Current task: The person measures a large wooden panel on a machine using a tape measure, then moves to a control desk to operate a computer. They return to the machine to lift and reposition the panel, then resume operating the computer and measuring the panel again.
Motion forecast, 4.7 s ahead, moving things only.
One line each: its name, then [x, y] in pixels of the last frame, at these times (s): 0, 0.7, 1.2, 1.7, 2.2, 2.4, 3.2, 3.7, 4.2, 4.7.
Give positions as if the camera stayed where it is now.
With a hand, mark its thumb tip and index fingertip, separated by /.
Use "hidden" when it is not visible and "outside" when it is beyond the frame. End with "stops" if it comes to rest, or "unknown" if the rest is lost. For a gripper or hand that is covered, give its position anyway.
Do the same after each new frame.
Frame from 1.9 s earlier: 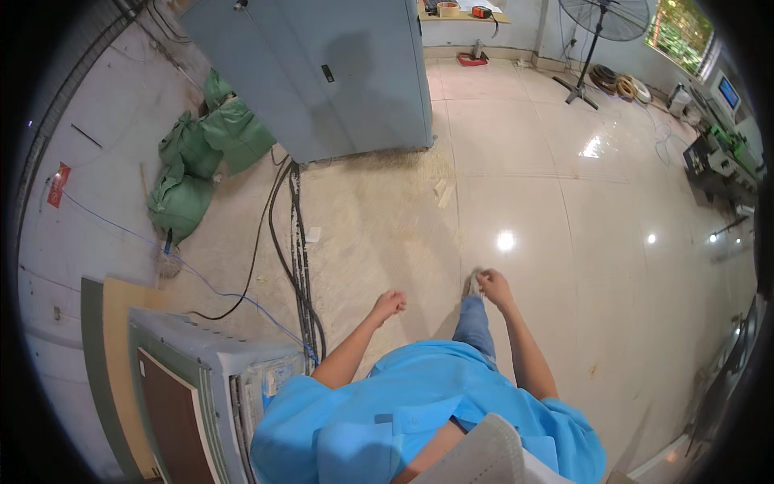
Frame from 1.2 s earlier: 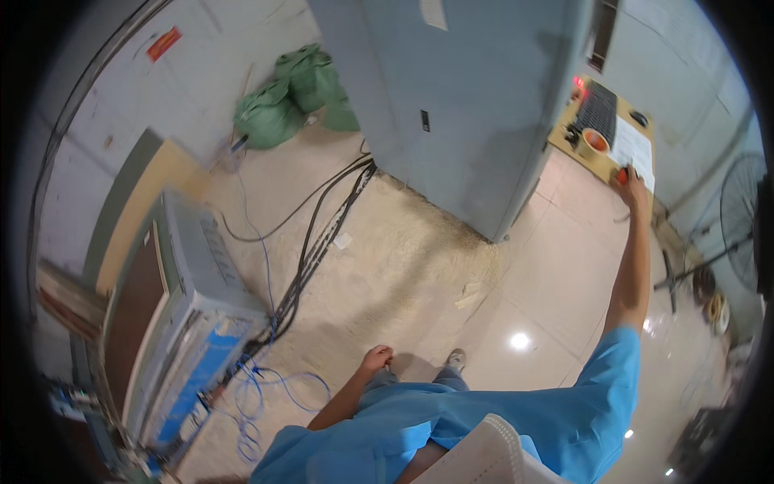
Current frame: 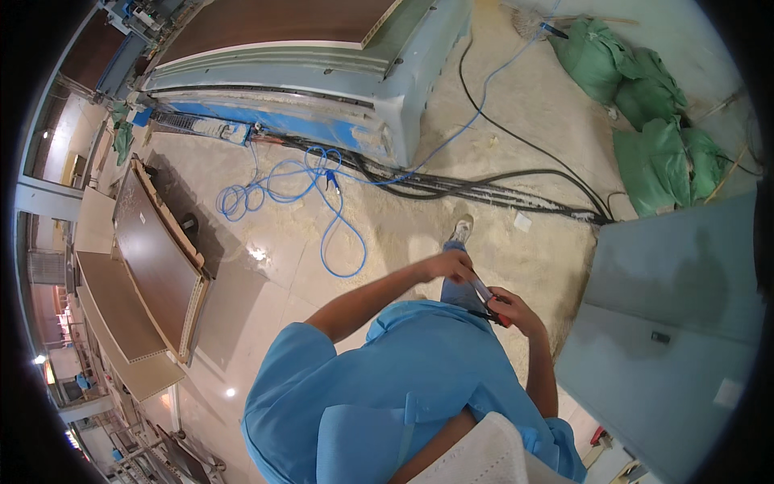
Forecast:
orange and black tape measure: [498, 311] [525, 23] outside outside outside outside outside outside outside outside
left hand: [474, 279]/[469, 277] [327, 71]/[327, 75] [332, 86]/[330, 96] [338, 84]/[331, 97] [385, 19]/[375, 19] [385, 19]/[375, 19] [383, 19]/[374, 21] [402, 6]/[407, 10] outside outside
right hand: [488, 308]/[482, 293] [524, 53]/[521, 48] outside outside outside outside outside outside outside/[529, 4] outside/[479, 3]

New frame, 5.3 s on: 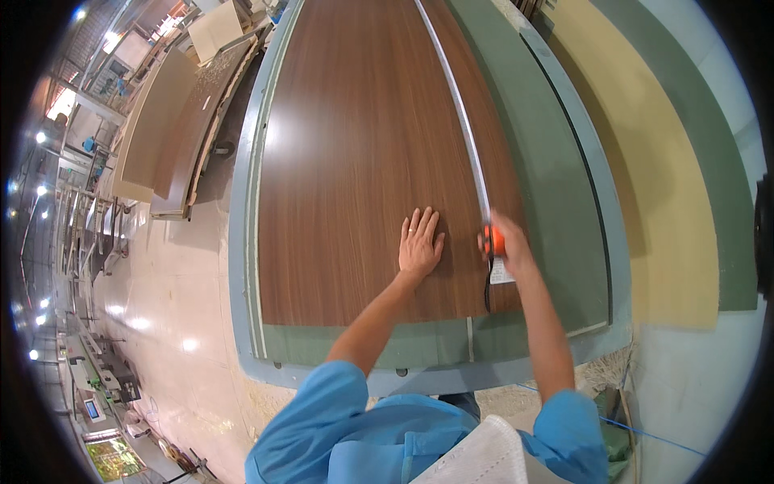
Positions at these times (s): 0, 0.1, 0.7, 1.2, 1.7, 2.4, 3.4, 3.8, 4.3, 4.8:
orange and black tape measure: [492, 240] [481, 185] [466, 115] [522, 329] [523, 332] [520, 331] [519, 334] [525, 331] [518, 339] [519, 331]
left hand: [441, 233]/[433, 211] [441, 234]/[434, 212] [438, 234]/[432, 212] [432, 225]/[426, 205] [431, 220]/[423, 200] unknown
right hand: [495, 213]/[488, 224] [479, 157]/[477, 172] [454, 92]/[462, 110] [507, 324]/[521, 318] [509, 328]/[528, 320] [508, 327]/[527, 319] [506, 330]/[530, 322] [513, 323]/[526, 322] [508, 329]/[520, 324] [504, 329]/[520, 321]

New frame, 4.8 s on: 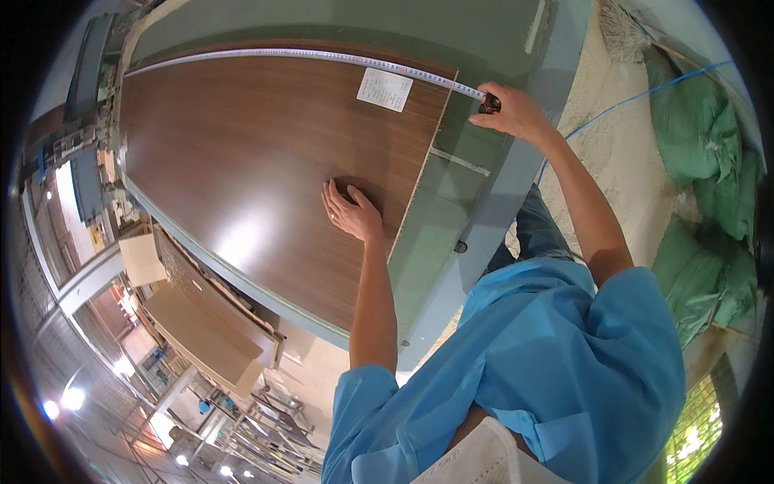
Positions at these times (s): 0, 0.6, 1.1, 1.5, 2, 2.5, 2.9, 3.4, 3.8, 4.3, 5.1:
orange and black tape measure: [490, 104] [488, 110] [458, 167] [405, 189] [509, 285] [485, 323] [474, 365] [470, 398] [453, 460] outside outside
left hand: [349, 186]/[331, 181] [352, 186]/[333, 181] [342, 182]/[332, 176] [340, 218]/[353, 197] [350, 217]/[360, 207] [375, 342]/[384, 334] [465, 391]/[467, 387] [485, 405]/[479, 399] [507, 410]/[505, 403] [497, 450]/[496, 446] [492, 481]/[497, 477]
right hand: [474, 120]/[481, 95] [475, 120]/[485, 90] [447, 173]/[457, 161] [385, 188]/[392, 178] [491, 276]/[481, 265] [478, 317]/[472, 307] [475, 375]/[471, 361] [475, 406]/[473, 394] [461, 459]/[455, 457] outside [535, 481]/[540, 483]

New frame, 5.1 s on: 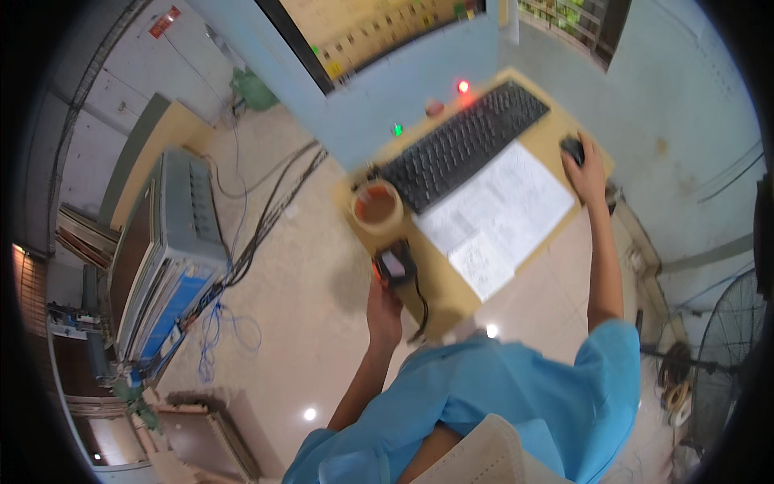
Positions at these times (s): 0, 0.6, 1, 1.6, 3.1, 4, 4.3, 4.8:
black computer mouse: [572, 149] [574, 152] [578, 154] [583, 155] [602, 158] [611, 156] [613, 158] [603, 182]
left hand: [373, 278]/[389, 265] [385, 267]/[386, 261] [382, 289]/[352, 292] [407, 282]/[373, 281] [396, 286]/[375, 282] [399, 287]/[376, 285] [398, 287]/[378, 284] [412, 275]/[387, 275]
right hand: [567, 155]/[579, 131] [563, 148]/[580, 126] [559, 156]/[572, 128] [555, 155]/[558, 127] [556, 159]/[554, 136] [555, 157]/[553, 136] [556, 158]/[554, 137] [557, 141]/[558, 120]

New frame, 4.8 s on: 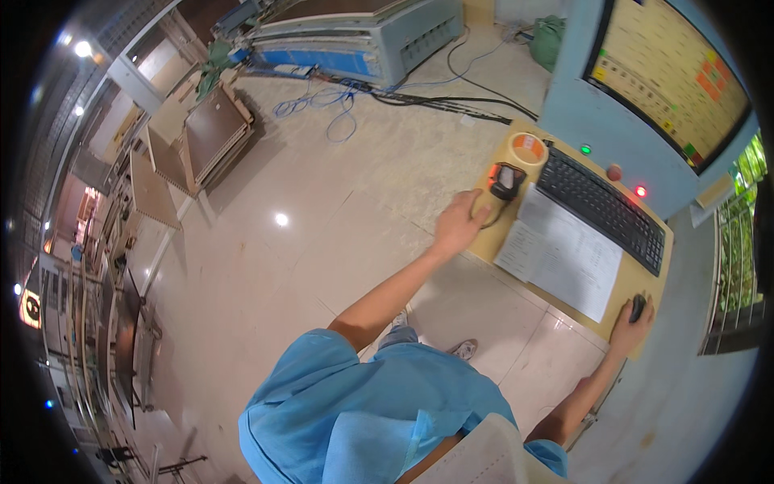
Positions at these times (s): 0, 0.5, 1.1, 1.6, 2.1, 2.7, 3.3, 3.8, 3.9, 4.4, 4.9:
large brown wooden panel with white label: [333, 7] [333, 7] [333, 7] [333, 7] [333, 7] [333, 7] [354, 1] [356, 6] stops
black computer mouse: [637, 307] [593, 272] hidden hidden hidden hidden hidden hidden hidden hidden hidden
left hand: [490, 208]/[478, 193] [421, 199]/[426, 196] [287, 214]/[286, 222] [314, 151]/[316, 157] [321, 96]/[322, 101] [348, 41]/[349, 43] [358, 18]/[359, 19] [374, 21]/[375, 18] [373, 22]/[375, 19] [374, 24]/[377, 19] [386, 27]/[392, 30]
right hand: [634, 304]/[650, 299] [547, 376]/[541, 381] [460, 166]/[459, 171] [392, 122]/[398, 127] [398, 94]/[395, 98] [383, 21]/[386, 24] [380, 20]/[381, 23] [377, 22]/[377, 23] [376, 23]/[376, 25] [378, 24]/[377, 26] [408, 16]/[410, 21]

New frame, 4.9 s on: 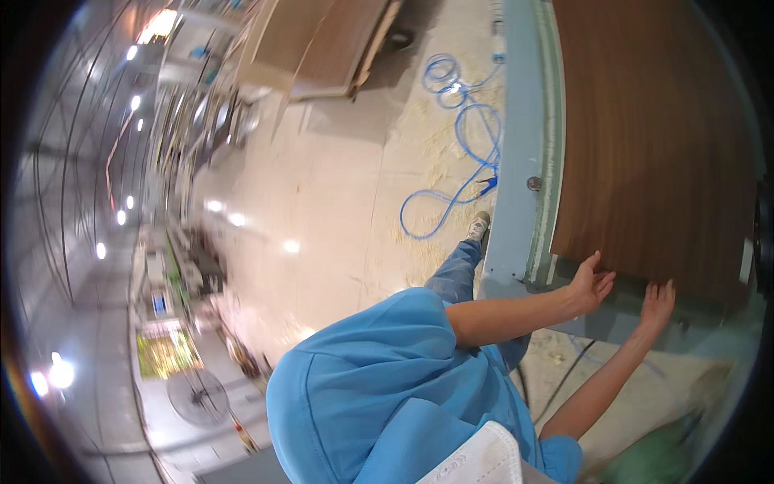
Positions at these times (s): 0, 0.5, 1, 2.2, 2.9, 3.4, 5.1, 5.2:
large brown wooden panel with white label: [647, 139] [650, 130] [652, 191] [562, 43] stops
left hand: [596, 253]/[602, 262] [591, 235]/[610, 243] [571, 251]/[587, 255] [544, 315]/[550, 321] [696, 368]/[691, 368] unknown
right hand: [673, 280]/[668, 276] [670, 260]/[667, 254] [657, 273]/[658, 269] [619, 400]/[614, 398] [696, 434]/[694, 430] unknown

